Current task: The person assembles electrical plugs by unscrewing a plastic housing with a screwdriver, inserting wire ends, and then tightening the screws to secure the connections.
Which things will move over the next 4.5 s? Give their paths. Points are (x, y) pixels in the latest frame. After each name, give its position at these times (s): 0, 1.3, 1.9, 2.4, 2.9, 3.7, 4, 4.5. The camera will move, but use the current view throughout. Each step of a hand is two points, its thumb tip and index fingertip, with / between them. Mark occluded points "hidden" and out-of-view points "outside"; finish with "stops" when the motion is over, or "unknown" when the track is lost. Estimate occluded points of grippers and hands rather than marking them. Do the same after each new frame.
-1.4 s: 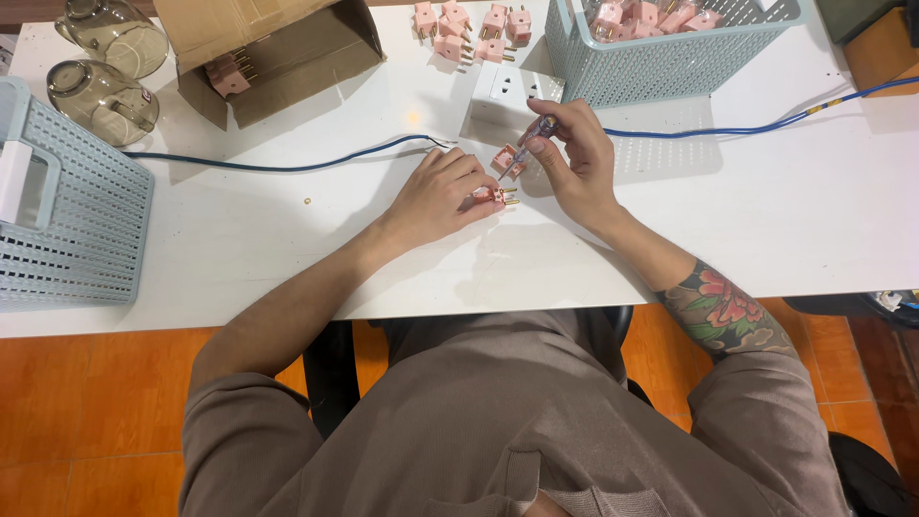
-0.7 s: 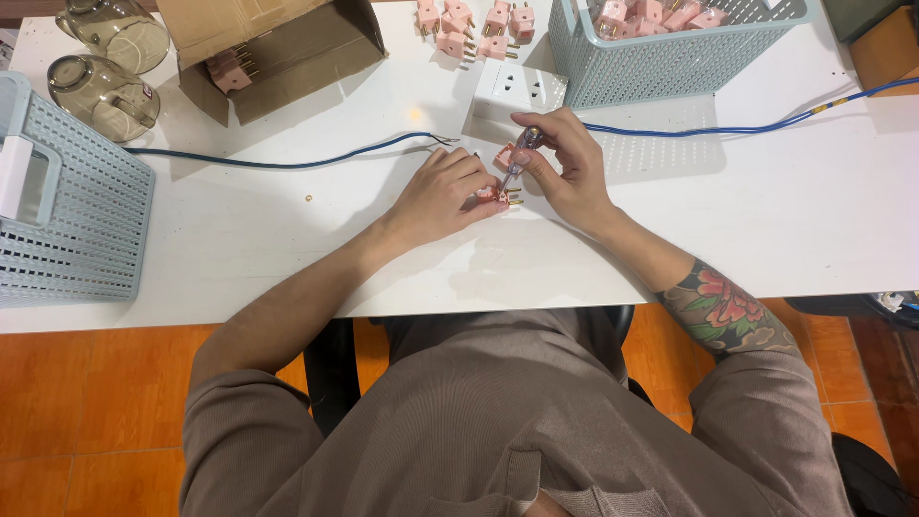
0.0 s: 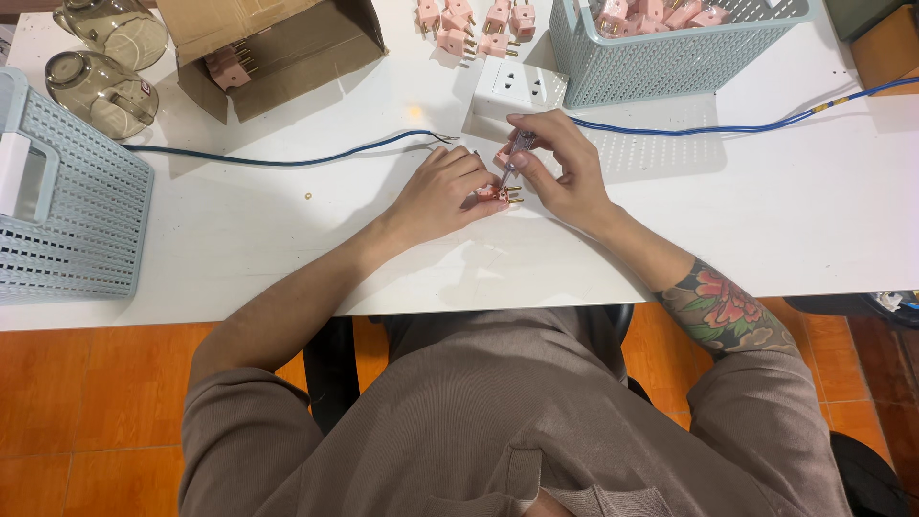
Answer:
left hand: (502, 206)/(494, 186) (502, 206)/(494, 186) (502, 206)/(495, 186) (502, 208)/(495, 187) (503, 207)/(495, 187) (520, 200)/(506, 187) (523, 202)/(502, 189) (513, 201)/(501, 185)
right hand: (516, 153)/(512, 115) (510, 157)/(509, 121) (508, 160)/(509, 123) (508, 160)/(509, 124) (506, 163)/(506, 127) (509, 159)/(505, 130) (499, 161)/(490, 132) (505, 155)/(506, 120)

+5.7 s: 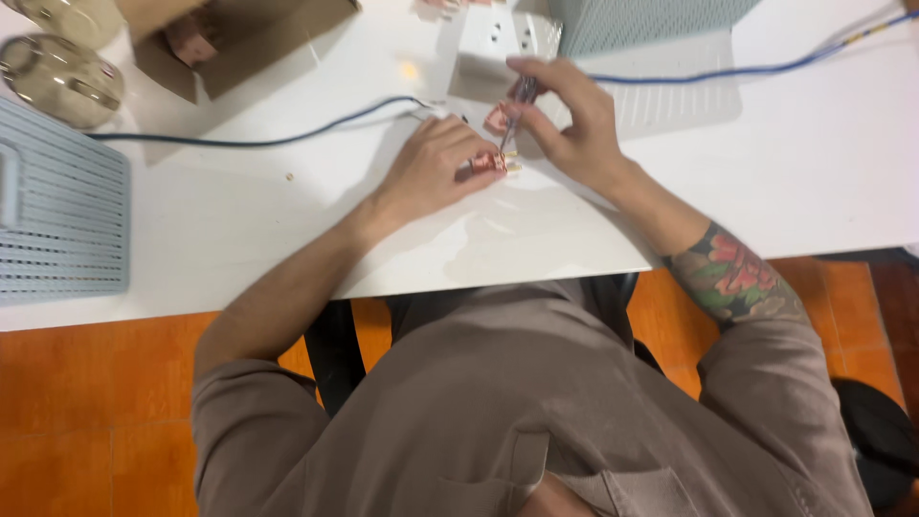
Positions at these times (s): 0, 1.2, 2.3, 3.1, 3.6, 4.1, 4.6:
clear-handled tester screwdriver: (518, 106) (509, 124) (509, 129) (508, 129) (508, 129) (507, 129) (512, 123)
left hand: (503, 179)/(501, 157) (498, 170)/(495, 151) (497, 170)/(494, 151) (498, 171)/(493, 152) (498, 171)/(495, 152) (499, 171)/(495, 150) (501, 169)/(482, 158)
right hand: (506, 105)/(512, 66) (499, 129)/(497, 93) (501, 131)/(494, 103) (500, 133)/(492, 101) (501, 134)/(493, 102) (498, 134)/(492, 102) (508, 120)/(502, 97)

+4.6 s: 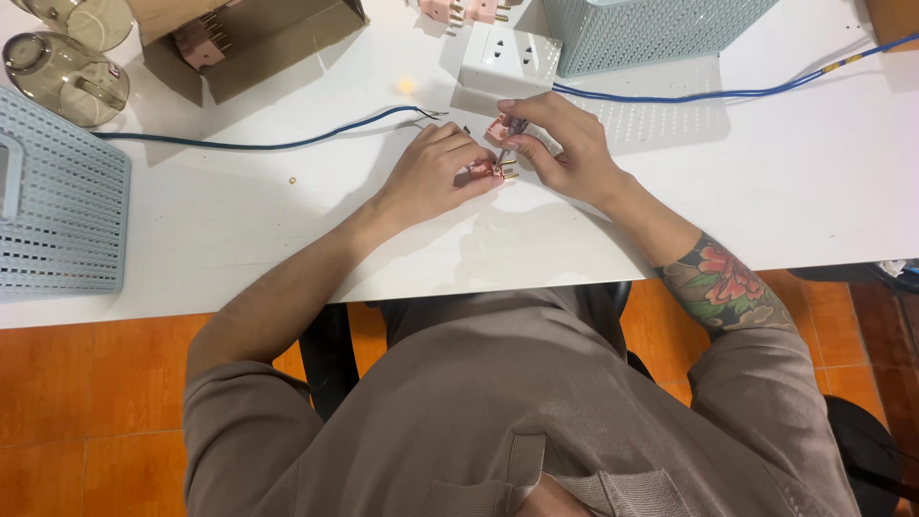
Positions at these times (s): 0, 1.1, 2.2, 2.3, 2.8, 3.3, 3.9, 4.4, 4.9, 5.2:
clear-handled tester screwdriver: (514, 135) (506, 143) (506, 142) (504, 146) (506, 143) (505, 138) (533, 109) (535, 100) (531, 91) (520, 97)
left hand: (501, 181)/(483, 170) (497, 179)/(492, 162) (499, 179)/(492, 161) (499, 178)/(490, 161) (498, 179)/(490, 162) (497, 180)/(490, 160) (458, 149)/(453, 130) (451, 153)/(442, 140) (448, 132)/(439, 96) (423, 110)/(412, 110)
right hand: (510, 132)/(504, 110) (502, 136)/(493, 116) (503, 141)/(489, 115) (493, 156)/(487, 124) (497, 148)/(491, 123) (499, 148)/(491, 109) (528, 110)/(538, 63) (525, 105)/(534, 64) (528, 88)/(551, 79) (530, 107)/(522, 99)

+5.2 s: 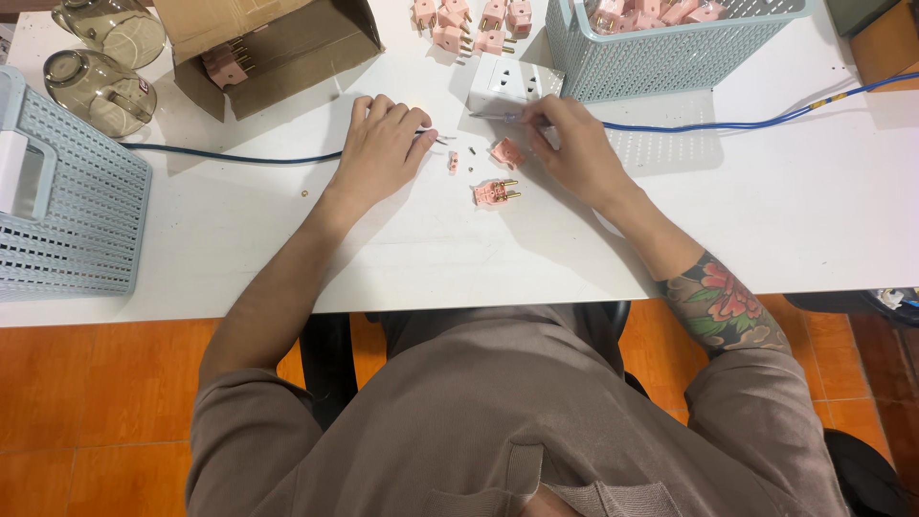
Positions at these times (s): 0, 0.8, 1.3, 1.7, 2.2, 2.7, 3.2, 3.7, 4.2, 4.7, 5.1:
clear-handled tester screwdriver: (523, 121) (498, 123) stops
dark blue cable with stripped ends: (286, 161) (304, 157) (305, 158) (308, 158) (305, 159) (303, 158) stops
brass plug pin: (508, 182) (508, 182) (501, 182) (501, 179) (497, 163) (487, 158) (488, 155) (488, 156) (486, 159) (503, 135) (501, 140)
left hand: (431, 131)/(421, 130) (482, 189)/(464, 166) (481, 201)/(469, 185) (481, 198)/(468, 183) (483, 174)/(469, 170) (473, 157)/(465, 164) (475, 156)/(464, 162) (471, 151)/(457, 161) (475, 157)/(461, 162) (464, 136)/(462, 154) (475, 147)/(472, 145)
right hand: (532, 131)/(525, 123) (514, 181)/(520, 172) (506, 185)/(519, 176) (503, 182)/(511, 173) (499, 171)/(510, 161) (493, 162)/(499, 153) (492, 161)/(498, 154) (492, 159)/(497, 151) (488, 162)/(487, 153) (505, 142)/(503, 133) (504, 144)/(502, 136)

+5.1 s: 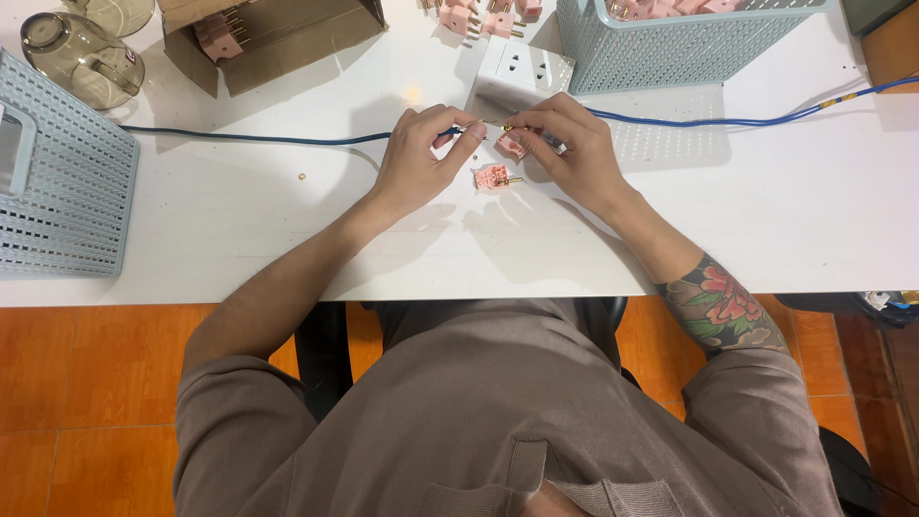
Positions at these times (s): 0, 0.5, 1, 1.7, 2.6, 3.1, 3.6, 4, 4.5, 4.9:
brass plug pin: (510, 128) (509, 129) (507, 128) (497, 138) (514, 126) (509, 131) (504, 136) (500, 138) (495, 140) (493, 143)
left hand: (484, 133)/(480, 131) (481, 137)/(486, 132) (496, 147)/(472, 124) (488, 141)/(487, 140) (481, 127)/(482, 138) (479, 132)/(487, 144) (479, 135)/(487, 149) (479, 137)/(488, 150) (484, 138)/(473, 165) (483, 140)/(454, 172)
right hand: (513, 132)/(511, 123) (514, 136)/(510, 126) (505, 137)/(503, 129) (502, 145)/(499, 135) (516, 131)/(516, 121) (511, 136)/(509, 127) (507, 138)/(503, 131) (503, 141)/(501, 132) (496, 142)/(495, 136) (495, 144)/(493, 141)

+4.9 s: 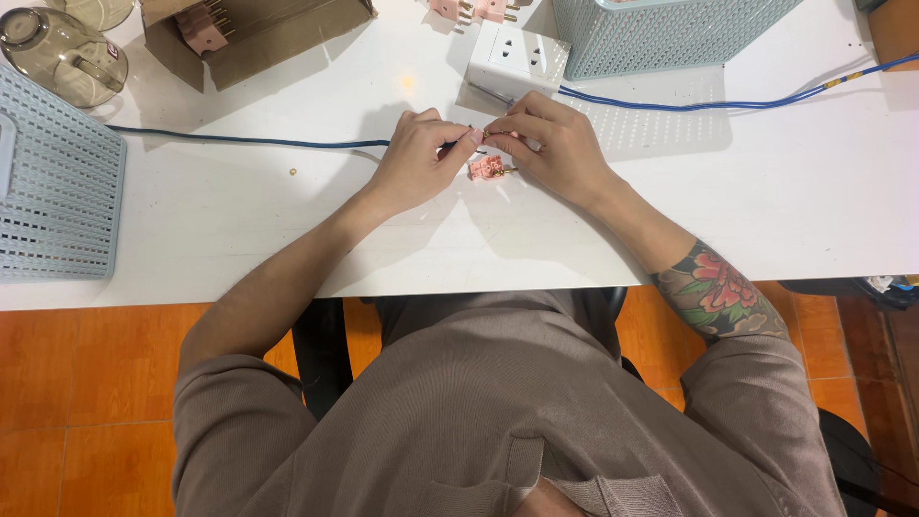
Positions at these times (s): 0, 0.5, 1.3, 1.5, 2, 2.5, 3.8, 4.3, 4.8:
brass plug pin: (487, 135) (490, 148) (496, 149) (494, 151) (499, 155) (498, 156) (499, 153) stops
left hand: (477, 133)/(448, 165) (481, 183)/(486, 134) (474, 169)/(484, 149) (471, 170)/(483, 153) (473, 171)/(483, 159) (473, 161)/(477, 165) (483, 171)/(489, 148) (473, 170)/(490, 143) (474, 172)/(491, 149)
right hand: (489, 136)/(488, 133) (494, 153)/(494, 145) (503, 149)/(494, 144) (510, 148)/(495, 146) (508, 157)/(505, 150) (511, 158)/(505, 152) (507, 156)/(505, 154) (507, 157)/(505, 150) (521, 134)/(524, 125)

